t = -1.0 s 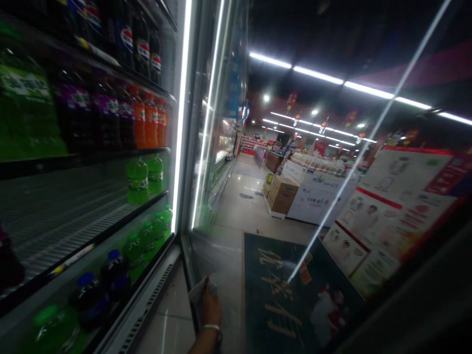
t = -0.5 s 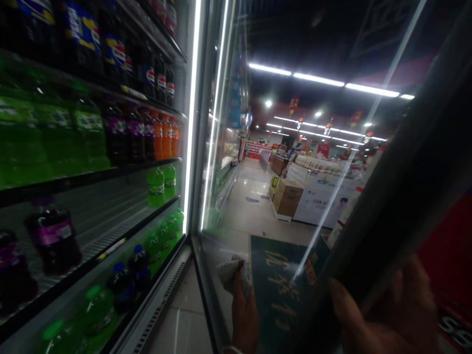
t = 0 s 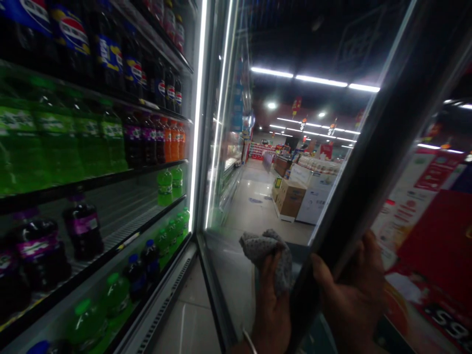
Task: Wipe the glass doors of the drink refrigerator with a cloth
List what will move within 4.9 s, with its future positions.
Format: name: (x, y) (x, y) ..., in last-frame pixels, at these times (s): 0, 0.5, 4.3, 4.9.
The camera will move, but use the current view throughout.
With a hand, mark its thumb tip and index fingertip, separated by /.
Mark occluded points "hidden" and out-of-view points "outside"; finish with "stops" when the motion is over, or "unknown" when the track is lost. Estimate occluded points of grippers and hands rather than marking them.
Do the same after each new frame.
gray cleaning cloth: (267, 256) (283, 198) (231, 246) (202, 318)
black-framed glass refrigerator door: (277, 172) (279, 169) hidden (273, 193)
left hand: (290, 284)/(279, 253) (305, 219)/(301, 193) (226, 233)/(227, 229) (192, 288)/(198, 283)
right hand: (311, 251)/(357, 227) (311, 251)/(366, 230) unknown

